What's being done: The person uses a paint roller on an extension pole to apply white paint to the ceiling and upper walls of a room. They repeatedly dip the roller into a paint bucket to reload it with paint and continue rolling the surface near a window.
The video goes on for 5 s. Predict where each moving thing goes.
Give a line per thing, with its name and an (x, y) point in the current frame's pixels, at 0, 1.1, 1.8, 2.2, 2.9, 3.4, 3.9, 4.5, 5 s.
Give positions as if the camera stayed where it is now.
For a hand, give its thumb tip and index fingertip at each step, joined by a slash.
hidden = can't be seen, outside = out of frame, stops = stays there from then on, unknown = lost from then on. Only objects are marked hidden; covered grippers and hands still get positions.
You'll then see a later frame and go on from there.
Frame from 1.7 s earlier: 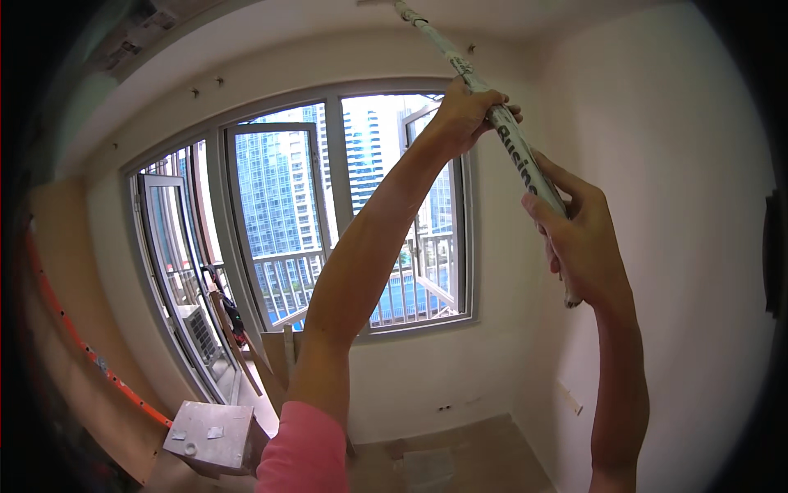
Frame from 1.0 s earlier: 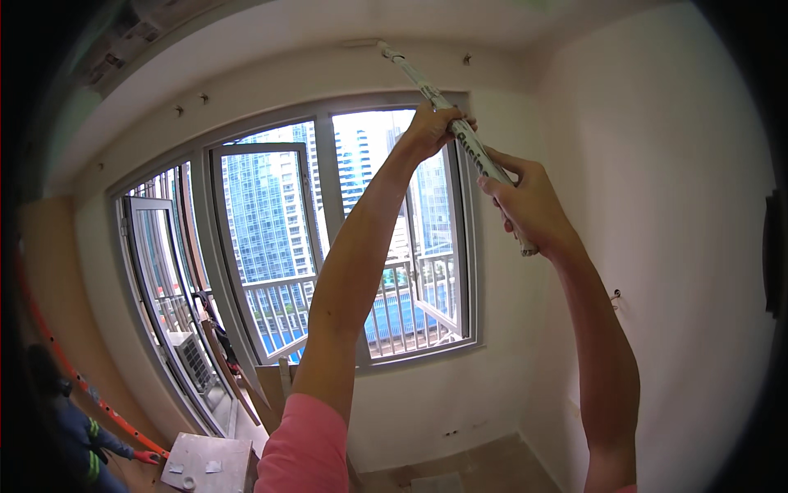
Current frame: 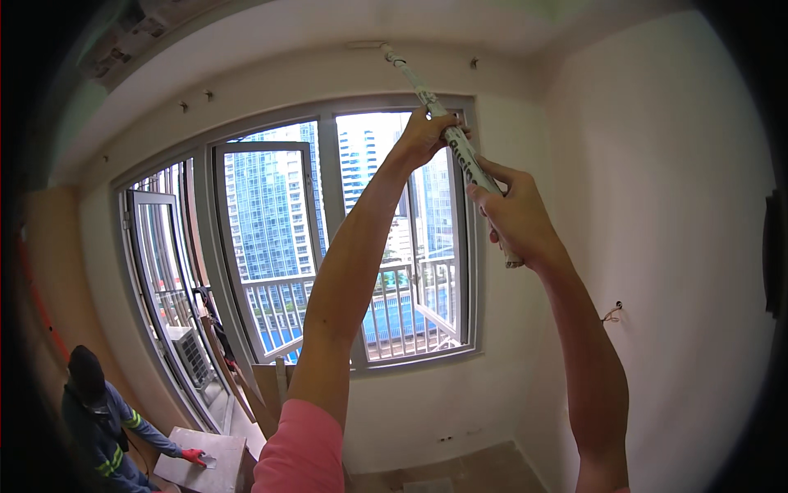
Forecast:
paint roller on newspaper-wrapped extension pole: (451, 131) (481, 127) (670, 154) (522, 105) (522, 46) (589, 60) (696, 142) (485, 141) (544, 124)
left hand: (459, 117)/(454, 115) (485, 106)/(480, 106) (634, 96)/(602, 88) (515, 76)/(508, 83) (508, 26)/(508, 42) (560, 30)/(551, 48) (662, 80)/(624, 75) (487, 112)/(475, 112) (534, 84)/(522, 90)
right hand: (477, 190)/(483, 169) (521, 215)/(523, 178) (711, 417)/(723, 304) (622, 260)/(594, 180) (674, 180)/(604, 121) (748, 286)/(687, 199) unknown

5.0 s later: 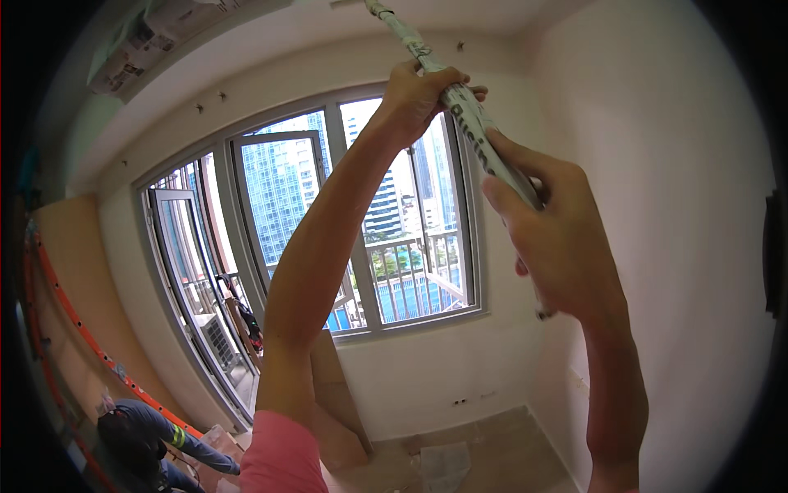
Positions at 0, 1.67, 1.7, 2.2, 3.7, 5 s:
paint roller on newspaper-wrapped extension pole: (457, 97) (513, 103) (492, 111) (395, 117) (396, 104) (398, 151)
left hand: (461, 71)/(460, 74) (523, 64)/(514, 66) (504, 74)/(496, 74) (404, 101)/(402, 100) (409, 82)/(412, 84) (428, 151)/(412, 125)
right hand: (500, 186)/(498, 157) (584, 256)/(574, 192) (562, 256)/(552, 198) (411, 166)/(418, 148) (420, 171)/(426, 151) (447, 326)/(448, 270)

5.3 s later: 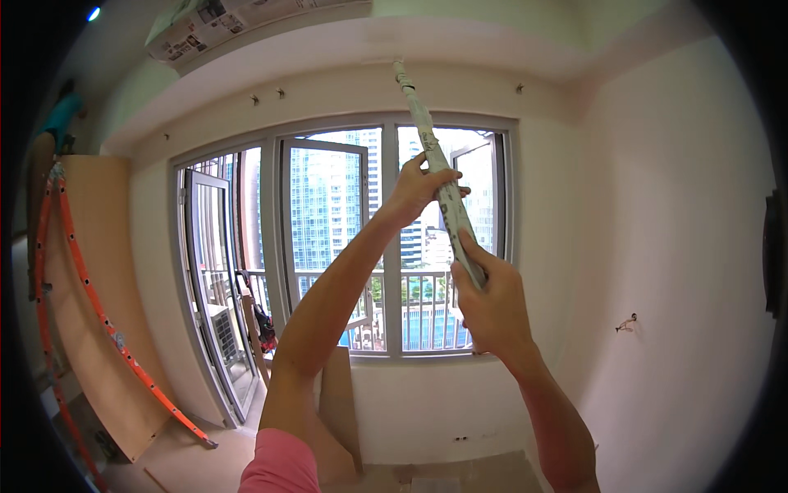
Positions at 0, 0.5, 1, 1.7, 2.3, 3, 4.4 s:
paint roller on newspaper-wrapped extension pole: (441, 173) (407, 156) (400, 164) (394, 153) (403, 184) (388, 154) (408, 159)
left hand: (455, 174)/(447, 162) (418, 154)/(414, 147) (411, 160)/(411, 151) (406, 151)/(406, 146) (417, 186)/(412, 167) (398, 152)/(394, 144) (421, 160)/(417, 147)
right hand: (460, 269)/(465, 239) (410, 214)/(417, 195) (400, 231)/(409, 210) (397, 212)/(405, 194) (404, 302)/(416, 262) (389, 222)/(400, 200) (412, 269)/(425, 229)

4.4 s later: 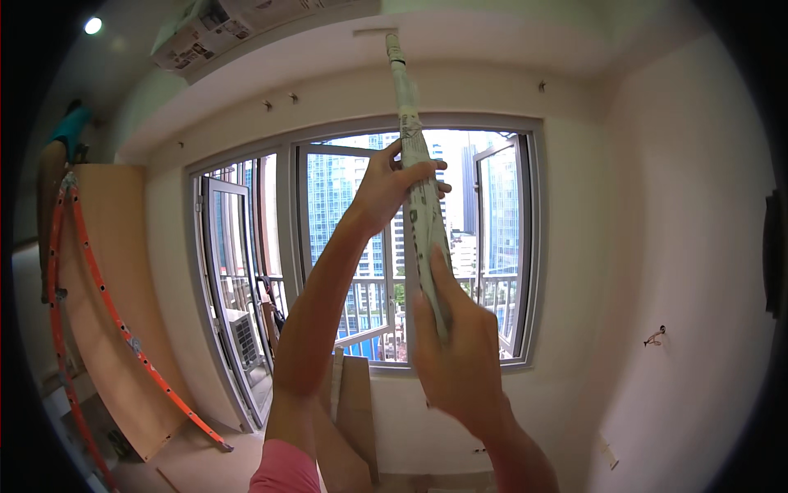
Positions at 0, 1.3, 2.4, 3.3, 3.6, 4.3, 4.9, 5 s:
paint roller on newspaper-wrapped extension pole: (417, 166) (444, 170) (485, 202) (563, 230) (553, 191) (628, 199) (563, 168) (565, 172)
left hand: (433, 166)/(429, 152) (463, 169)/(454, 149) (521, 226)/(492, 172) (570, 223)/(563, 207) (561, 182)/(558, 175) (630, 183)/(621, 174) (568, 158)/(563, 154) (570, 159)/(564, 155)
right hand: (422, 300)/(437, 251) (453, 338)/(471, 280) (484, 427)/(505, 378) (574, 314)/(584, 279) (567, 257)/(571, 233) (649, 296)/(649, 262) (584, 224)/(585, 205) (587, 227)/(587, 207)

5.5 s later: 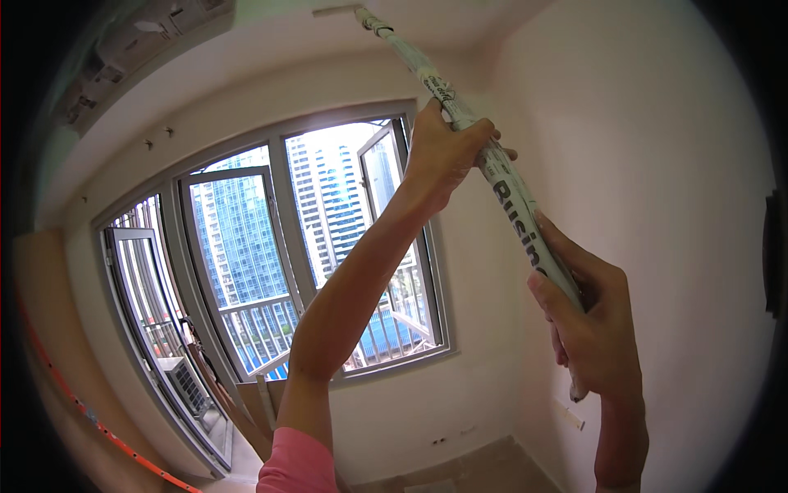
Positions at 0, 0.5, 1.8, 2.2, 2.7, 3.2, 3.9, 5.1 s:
paint roller on newspaper-wrapped extension pole: (484, 145) (508, 145) (468, 132) (474, 135) (487, 120) (457, 175) (446, 149) (460, 136)
left hand: (488, 123)/(480, 121) (509, 113)/(495, 112) (472, 102)/(456, 95) (477, 105)/(458, 96) (489, 84)/(471, 80) (465, 154)/(459, 145) (453, 132)/(449, 128) (462, 116)/(460, 117)
right hand: (539, 278)/(534, 226) (569, 272)/(562, 219) (539, 261)/(530, 211) (547, 285)/(536, 228) (562, 289)/(558, 219) (504, 286)/(502, 245) (476, 208)/(478, 185) (500, 191)/(497, 170)

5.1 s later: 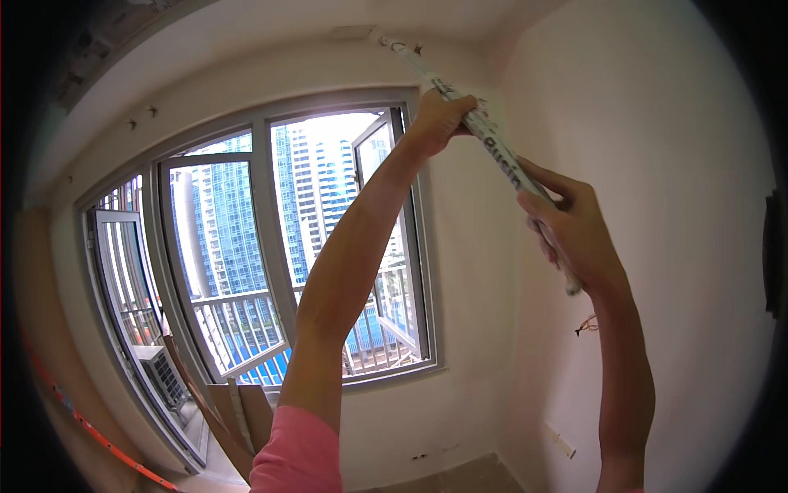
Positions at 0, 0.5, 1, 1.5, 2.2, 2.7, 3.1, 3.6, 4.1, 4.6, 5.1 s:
paint roller on newspaper-wrapped extension pole: (474, 121) (628, 122) (632, 107) (644, 185) (468, 126) (608, 122) (685, 153) (478, 136) (439, 120) (612, 92) (747, 216)
left hand: (476, 98)/(474, 101) (619, 85)/(598, 86) (607, 63)/(591, 71) (636, 135)/(603, 118) (471, 107)/(470, 110) (589, 84)/(572, 83) (670, 104)/(635, 88) (477, 112)/(468, 109) (444, 97)/(445, 100) (581, 52)/(562, 58) (725, 129)/(678, 100)
right hand: (527, 198)/(522, 168) (709, 316)/(696, 251) (726, 289)/(706, 226) (682, 396)/(685, 327) (517, 193)/(510, 168) (688, 272)/(671, 218) (723, 357)/(721, 291) (542, 246)/(533, 207) (482, 190)/(481, 164) (722, 303)/(694, 230) unknown

